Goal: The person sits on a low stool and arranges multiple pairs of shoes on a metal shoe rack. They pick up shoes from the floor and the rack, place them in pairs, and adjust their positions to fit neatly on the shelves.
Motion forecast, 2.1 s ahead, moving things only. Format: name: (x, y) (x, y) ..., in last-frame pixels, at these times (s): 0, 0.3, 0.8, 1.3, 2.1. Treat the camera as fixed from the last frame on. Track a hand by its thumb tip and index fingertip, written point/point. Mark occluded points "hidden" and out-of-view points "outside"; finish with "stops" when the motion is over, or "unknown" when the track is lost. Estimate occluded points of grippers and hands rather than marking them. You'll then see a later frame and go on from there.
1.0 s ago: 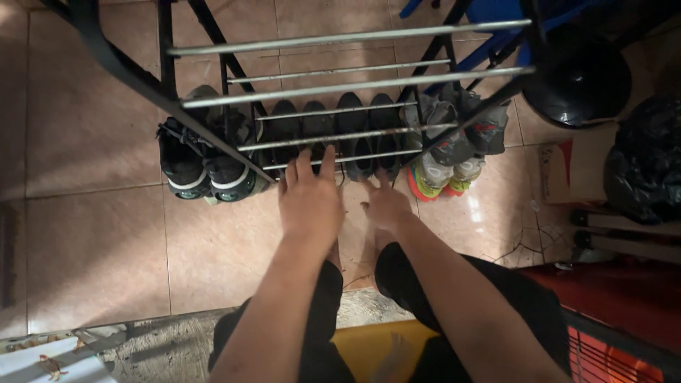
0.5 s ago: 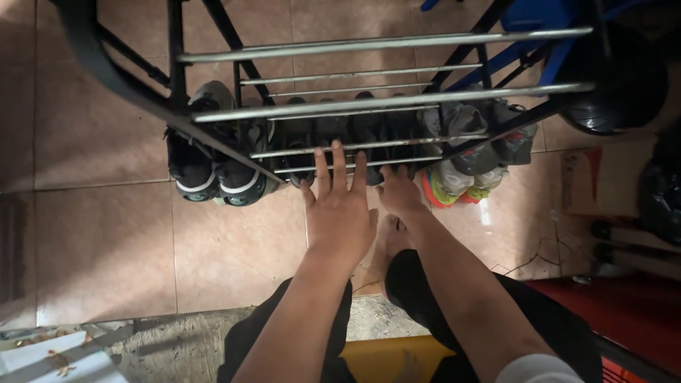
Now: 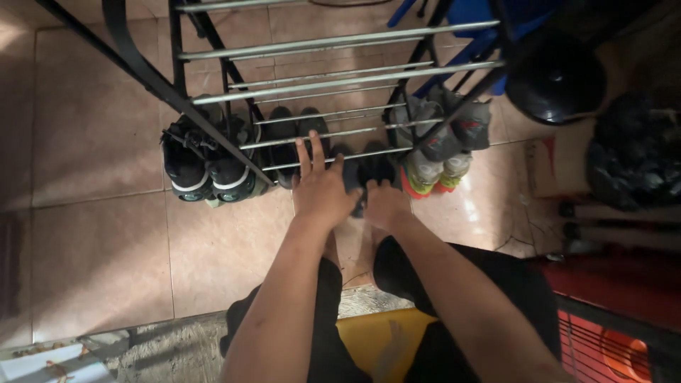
pair of black slip-on shoes: (363, 176) (404, 235) (549, 147) (481, 90) (481, 96)
right hand: (362, 204)/(372, 189) (417, 226)/(427, 212) (587, 153)/(592, 149) (472, 95)/(491, 86) (471, 135)/(488, 85)

